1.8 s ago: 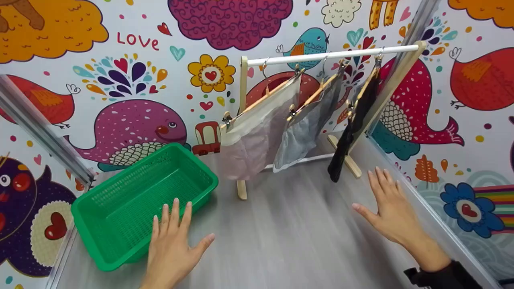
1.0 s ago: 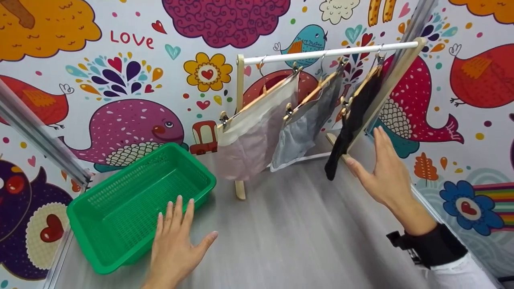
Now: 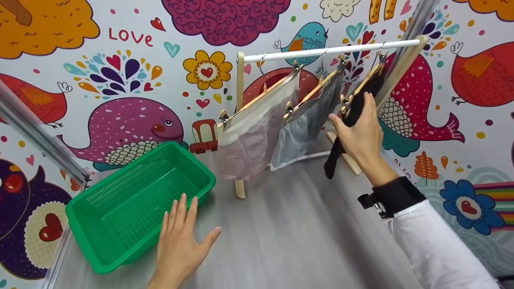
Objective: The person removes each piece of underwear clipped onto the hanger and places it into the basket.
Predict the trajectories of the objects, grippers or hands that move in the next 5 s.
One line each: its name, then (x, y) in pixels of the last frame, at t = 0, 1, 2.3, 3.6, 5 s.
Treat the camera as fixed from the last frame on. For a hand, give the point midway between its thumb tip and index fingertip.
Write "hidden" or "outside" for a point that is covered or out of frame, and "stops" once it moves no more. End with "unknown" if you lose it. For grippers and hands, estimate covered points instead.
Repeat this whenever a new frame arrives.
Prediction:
black pinstriped underwear: (356, 108) (355, 128) (370, 139) (376, 177) (345, 205)
wooden clip hanger: (364, 82) (373, 80) (392, 90) (395, 134) (355, 165)
right hand: (349, 106) (375, 102) (417, 120) (447, 167) (414, 184)

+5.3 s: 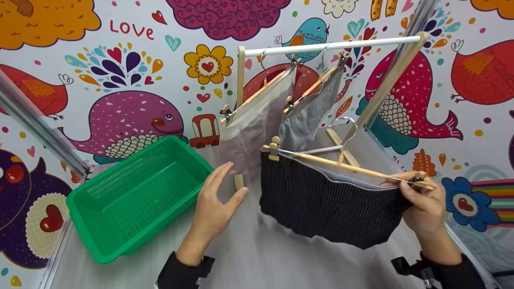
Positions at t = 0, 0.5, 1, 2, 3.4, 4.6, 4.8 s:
black pinstriped underwear: (331, 201) (312, 213) (302, 224) (294, 230) (287, 225) stops
wooden clip hanger: (341, 165) (318, 175) (302, 185) (293, 195) stops
left hand: (239, 180) (242, 176) (245, 178) (246, 205) (250, 210) stops
right hand: (397, 182) (373, 187) (357, 193) (345, 196) (350, 182) (353, 175) (353, 175)

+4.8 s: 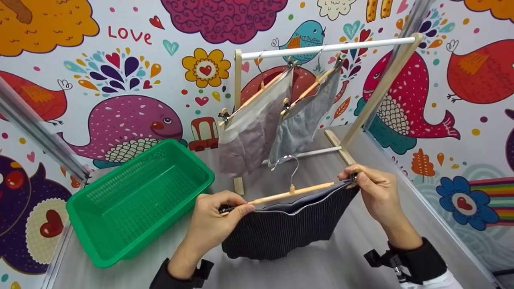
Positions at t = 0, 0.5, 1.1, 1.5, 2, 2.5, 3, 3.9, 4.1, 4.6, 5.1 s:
black pinstriped underwear: (285, 226) (285, 225) (267, 246) (241, 256) (244, 256) (244, 258) (244, 258) (244, 254) stops
left hand: (252, 213) (252, 212) (253, 213) (254, 212) (253, 209) (256, 212) (258, 213) (250, 199) stops
right hand: (351, 175) (351, 176) (352, 177) (350, 174) (347, 172) (330, 186) (328, 193) stops

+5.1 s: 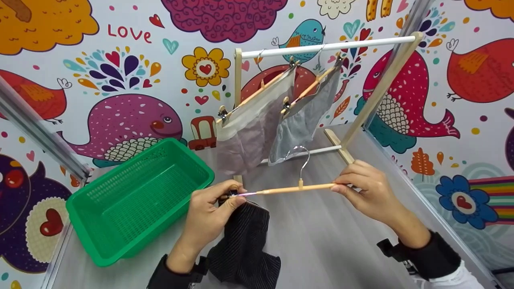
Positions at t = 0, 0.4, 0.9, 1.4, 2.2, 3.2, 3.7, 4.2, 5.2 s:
wooden clip hanger: (301, 189) (302, 187) (302, 187) (301, 189) (301, 188) (302, 190) (303, 187) (310, 178) (327, 161)
left hand: (246, 197) (246, 195) (246, 196) (246, 196) (247, 197) (246, 196) (241, 193) (240, 201) (244, 230)
right hand: (332, 192) (332, 191) (332, 192) (332, 193) (333, 192) (338, 196) (340, 194) (347, 188) (364, 176)

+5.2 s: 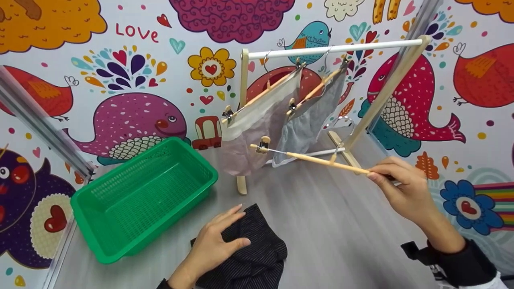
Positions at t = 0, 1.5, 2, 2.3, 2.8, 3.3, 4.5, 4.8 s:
black pinstriped underwear: (251, 253) (248, 251) (247, 251) (246, 251) (245, 251) (243, 251) (243, 248) (238, 245)
wooden clip hanger: (332, 163) (354, 138) (365, 131) (369, 129) (376, 126) (386, 120) (406, 111) (408, 109)
left hand: (247, 231) (239, 259) (237, 260) (236, 259) (231, 258) (228, 257) (229, 248) (226, 243)
right hand: (369, 179) (390, 162) (398, 158) (400, 157) (407, 154) (414, 150) (432, 141) (435, 139)

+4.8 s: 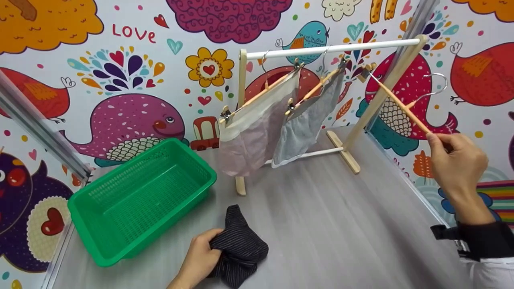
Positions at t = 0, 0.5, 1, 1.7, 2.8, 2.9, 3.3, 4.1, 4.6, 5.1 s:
black pinstriped underwear: (238, 246) (231, 236) (230, 233) (230, 236) (231, 237) (231, 237) (231, 237) (231, 236) (230, 234) (219, 222)
wooden clip hanger: (406, 108) (407, 100) (405, 90) (403, 74) (395, 74) (394, 76) (391, 78) stops
left hand: (225, 245) (217, 233) (216, 230) (217, 231) (218, 233) (218, 233) (219, 233) (218, 231) (217, 230) (203, 219)
right hand: (433, 138) (435, 128) (435, 113) (430, 94) (418, 93) (417, 93) (413, 96) (405, 108) (404, 119) (396, 136)

